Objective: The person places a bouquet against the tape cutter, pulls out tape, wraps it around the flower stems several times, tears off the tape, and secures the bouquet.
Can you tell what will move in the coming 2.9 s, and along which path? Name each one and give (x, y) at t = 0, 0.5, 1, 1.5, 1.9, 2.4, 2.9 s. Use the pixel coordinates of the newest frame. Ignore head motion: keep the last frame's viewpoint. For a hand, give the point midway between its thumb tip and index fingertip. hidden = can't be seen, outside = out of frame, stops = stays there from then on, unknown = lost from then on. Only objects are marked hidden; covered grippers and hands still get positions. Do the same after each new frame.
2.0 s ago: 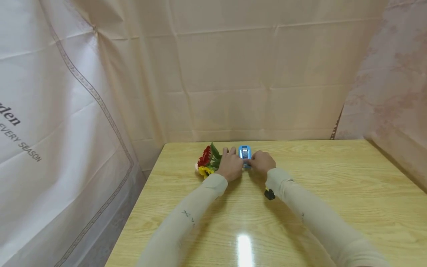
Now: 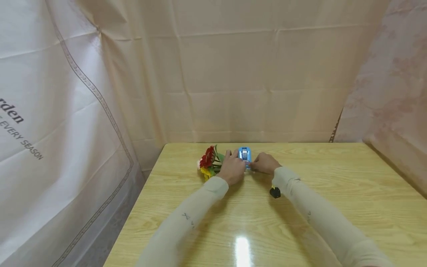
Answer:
bouquet of artificial flowers: (217, 163) (216, 165) (216, 166) (217, 162) (219, 158) (221, 157) (241, 150)
right hand: (252, 168) (250, 171) (249, 172) (249, 174) (248, 175) (247, 178) (253, 169)

